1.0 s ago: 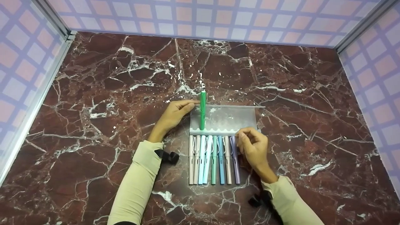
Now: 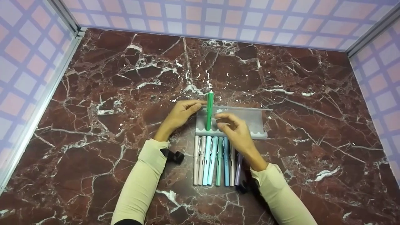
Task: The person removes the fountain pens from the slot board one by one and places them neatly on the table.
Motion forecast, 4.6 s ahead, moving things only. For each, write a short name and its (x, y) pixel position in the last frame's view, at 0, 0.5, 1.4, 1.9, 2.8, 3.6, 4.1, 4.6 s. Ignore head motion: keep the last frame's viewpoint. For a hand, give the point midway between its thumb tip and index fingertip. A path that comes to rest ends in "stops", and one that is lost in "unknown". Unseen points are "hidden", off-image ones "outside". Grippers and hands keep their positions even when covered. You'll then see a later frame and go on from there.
bright green fountain pen: (209, 112) (209, 112) (219, 107) (235, 111) (261, 133) (261, 149) (254, 162) (251, 162)
right hand: (215, 118) (207, 124) (215, 117) (233, 119) (257, 136) (259, 151) (251, 164) (248, 164)

